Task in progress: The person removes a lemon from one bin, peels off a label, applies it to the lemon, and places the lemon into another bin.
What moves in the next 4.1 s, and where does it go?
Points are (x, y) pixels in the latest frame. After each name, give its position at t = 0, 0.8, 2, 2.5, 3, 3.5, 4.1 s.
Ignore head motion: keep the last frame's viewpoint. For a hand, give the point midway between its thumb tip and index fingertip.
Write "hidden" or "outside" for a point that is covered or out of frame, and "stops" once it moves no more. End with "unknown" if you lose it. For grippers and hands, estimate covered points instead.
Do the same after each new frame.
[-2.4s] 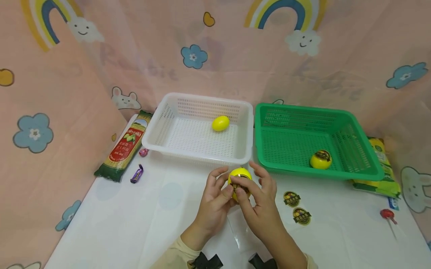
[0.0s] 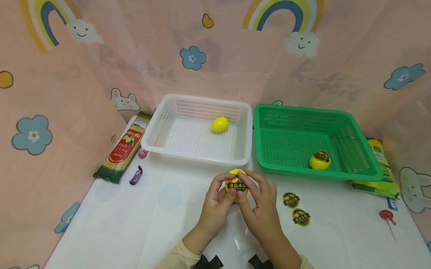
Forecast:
yellow lemon: (236, 183) (230, 186) (285, 152) (298, 138) (318, 141) stops
left hand: (241, 181) (237, 180) (281, 146) (302, 132) (308, 143) (302, 147) (219, 145)
right hand: (244, 182) (269, 174) (326, 170) (326, 171) (326, 171) (328, 171) (317, 161)

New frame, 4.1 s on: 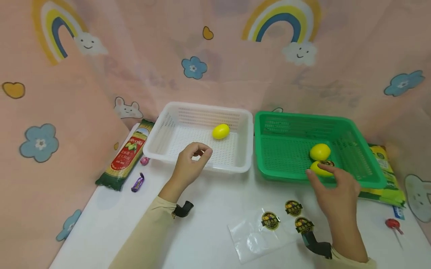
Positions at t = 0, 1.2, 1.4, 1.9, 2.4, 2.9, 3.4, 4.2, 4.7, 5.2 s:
yellow lemon: (221, 132) (221, 132) (222, 131) (224, 133) (225, 119) (208, 168) (203, 202) stops
left hand: (219, 151) (232, 123) (236, 129) (237, 131) (236, 116) (219, 162) (216, 198) (218, 195) (261, 208) (268, 220)
right hand: (318, 167) (230, 169) (230, 169) (230, 169) (230, 168) (230, 168) (230, 168) (266, 176) (289, 205) (283, 217)

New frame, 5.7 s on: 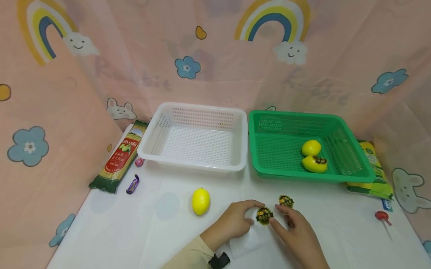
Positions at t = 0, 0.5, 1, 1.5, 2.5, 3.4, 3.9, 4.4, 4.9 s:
yellow lemon: (201, 201) (201, 201) (201, 201) (201, 201) (201, 201) (203, 201) (224, 193) (227, 194) (228, 198)
round black and gold label: (265, 215) (267, 207) (266, 212) (268, 222) (278, 216) (249, 208) (243, 194) (237, 195) (232, 199)
clear plastic label backing sheet: (263, 229) (262, 220) (259, 224) (260, 234) (268, 239) (264, 235) stops
left hand: (264, 213) (264, 205) (264, 209) (266, 216) (269, 222) (217, 198) (234, 191) (233, 191) (230, 193)
right hand: (277, 210) (280, 202) (277, 208) (280, 221) (289, 214) (261, 207) (255, 196) (250, 195) (245, 200)

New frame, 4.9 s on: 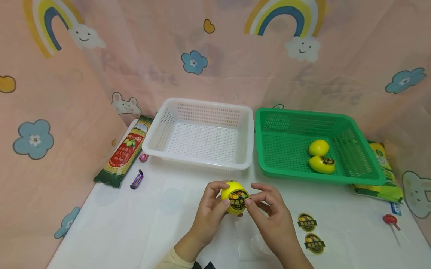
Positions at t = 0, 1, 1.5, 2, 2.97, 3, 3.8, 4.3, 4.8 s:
yellow lemon: (234, 197) (243, 200) (242, 196) (236, 195) (241, 198) (241, 198) (243, 201) (240, 200) (238, 200)
left hand: (236, 192) (239, 188) (240, 189) (241, 190) (248, 196) (248, 196) (246, 198) (247, 195) (245, 194)
right hand: (251, 200) (243, 194) (249, 191) (249, 189) (254, 191) (254, 191) (252, 190) (254, 188) (289, 174)

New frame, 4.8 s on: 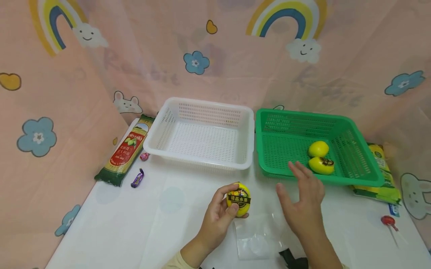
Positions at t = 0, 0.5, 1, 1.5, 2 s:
yellow lemon: (238, 200) (234, 196) (267, 156) (292, 153) (294, 165)
round black and gold label: (238, 198) (234, 194) (270, 152) (295, 148) hidden
left hand: (246, 194) (241, 189) (276, 149) (307, 147) (307, 153)
right hand: (289, 175) (327, 170) (325, 175) stops

